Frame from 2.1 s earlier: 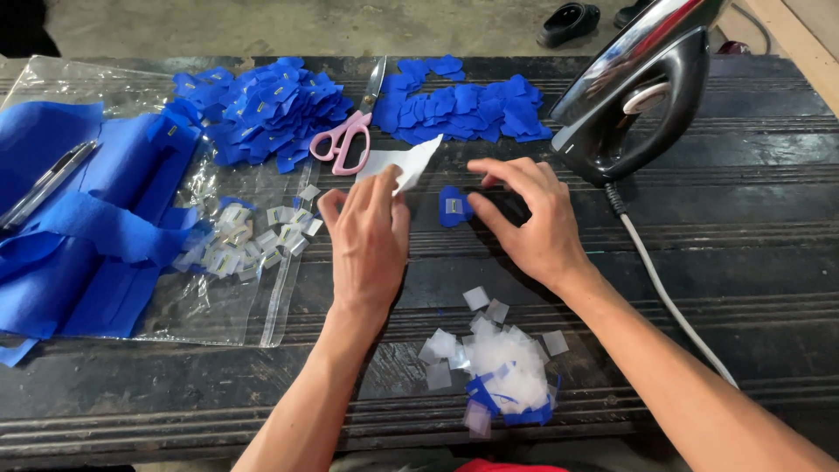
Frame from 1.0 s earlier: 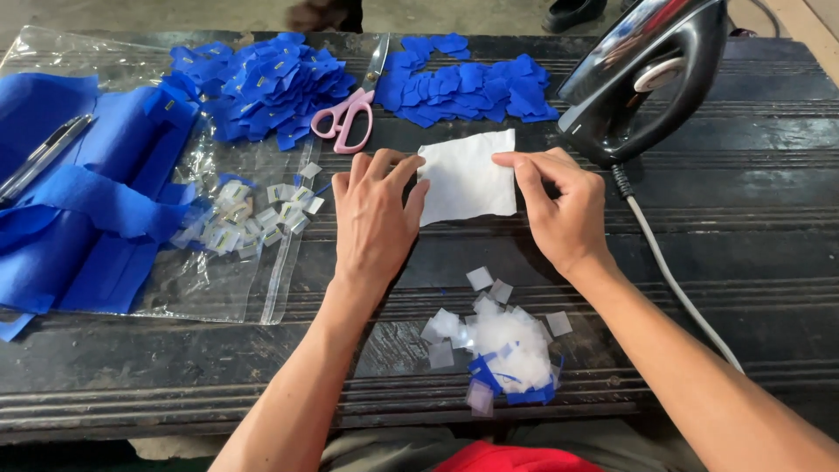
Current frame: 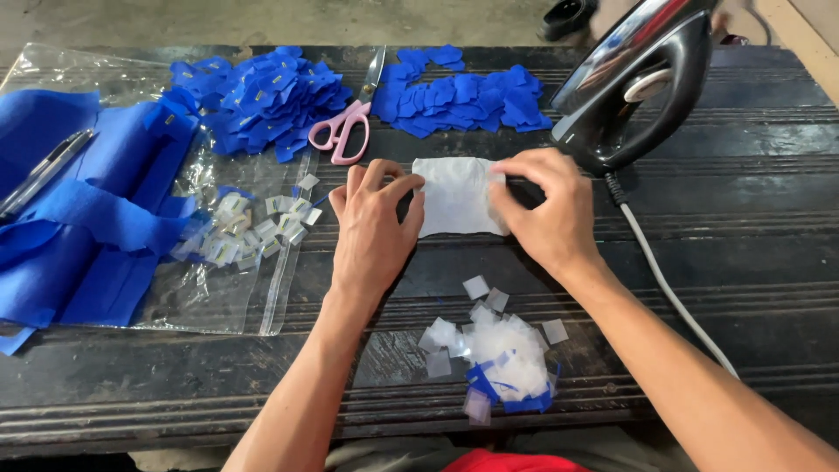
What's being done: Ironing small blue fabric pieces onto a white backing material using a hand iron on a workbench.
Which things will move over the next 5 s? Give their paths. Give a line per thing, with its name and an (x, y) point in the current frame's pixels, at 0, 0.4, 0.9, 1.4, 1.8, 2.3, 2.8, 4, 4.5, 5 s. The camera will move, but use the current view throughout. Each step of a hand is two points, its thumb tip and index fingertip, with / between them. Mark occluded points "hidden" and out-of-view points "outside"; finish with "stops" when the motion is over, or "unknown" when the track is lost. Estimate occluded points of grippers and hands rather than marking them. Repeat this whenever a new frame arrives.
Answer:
black and chrome iron: (632, 84) (632, 84) (624, 70) (556, 149) (577, 185) (573, 197) (570, 202) (571, 194) (614, 91) (628, 77)
left hand: (421, 200)/(421, 188) (420, 197)/(422, 186) (420, 197)/(422, 185) (420, 197)/(424, 186) (420, 198)/(424, 187) (420, 198)/(424, 186) (420, 197)/(424, 185) (419, 196)/(423, 185) (419, 197)/(417, 183) (475, 232)/(461, 194)
right hand: (493, 180)/(492, 169) (656, 113)/(700, 144) (653, 71)/(655, 91) (542, 104)/(577, 123) (536, 156)/(597, 147) (533, 177)/(582, 143) (535, 191)/(577, 156) (535, 182)/(583, 159) (623, 67)/(642, 75) (666, 67)/(674, 90)

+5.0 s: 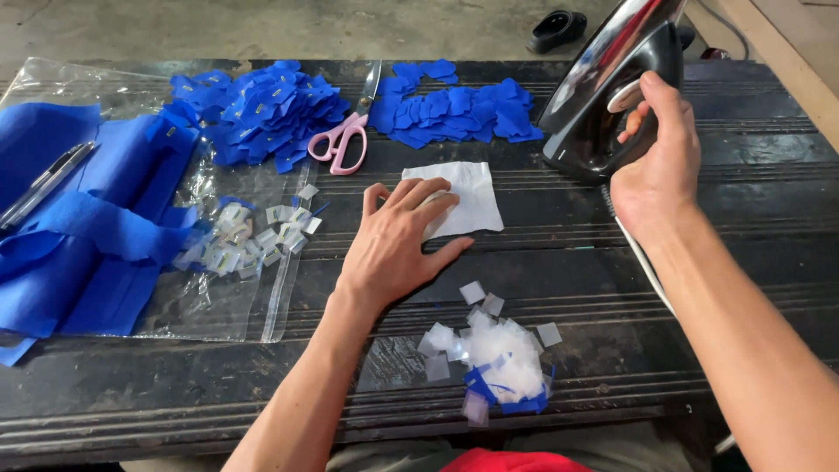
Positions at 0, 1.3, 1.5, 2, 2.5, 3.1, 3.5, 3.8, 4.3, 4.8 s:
white pressing cloth: (458, 197) (452, 167) (420, 162) (410, 175) (410, 177) (404, 167) (394, 167) (387, 168) stops
left hand: (471, 240)/(457, 203) (427, 191)/(428, 189) (410, 188)/(412, 190) (429, 187)/(401, 188) (433, 191)/(402, 175) (426, 189)/(396, 171) (412, 189)/(385, 174) (448, 215)/(445, 195) (439, 227)/(443, 201) (440, 228)/(443, 204)
right hand: (648, 82)/(656, 104) (474, 220)/(464, 207) (469, 220)/(470, 211) (469, 218)/(471, 213) (455, 215)/(458, 201) (457, 217)/(459, 204) (456, 216)/(460, 203) (451, 220)/(460, 204) (453, 220)/(460, 204) (458, 216)/(460, 206)

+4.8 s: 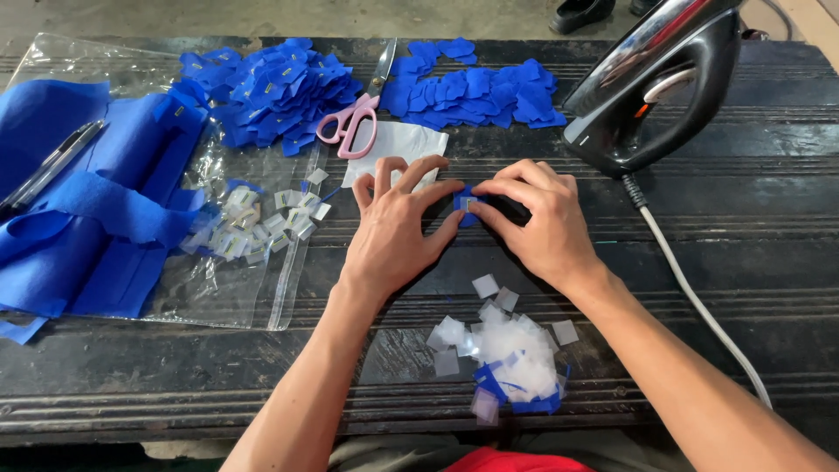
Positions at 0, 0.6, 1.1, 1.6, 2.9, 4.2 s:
small blue fabric piece: (467, 205) (470, 205) (464, 185) (472, 188) (396, 128) hidden
clear square transfer film: (468, 203) (489, 197) (492, 292) hidden hidden hidden
left hand: (454, 217)/(458, 191) (455, 217)/(458, 196) (455, 193)/(458, 175) (450, 202)/(446, 131) (387, 149)/(393, 140) (478, 209)/(472, 207)
right hand: (473, 204)/(476, 193) (494, 195)/(502, 191) (496, 298)/(493, 283) (460, 201)/(481, 134) (483, 168)/(479, 165) (480, 202)/(474, 190)

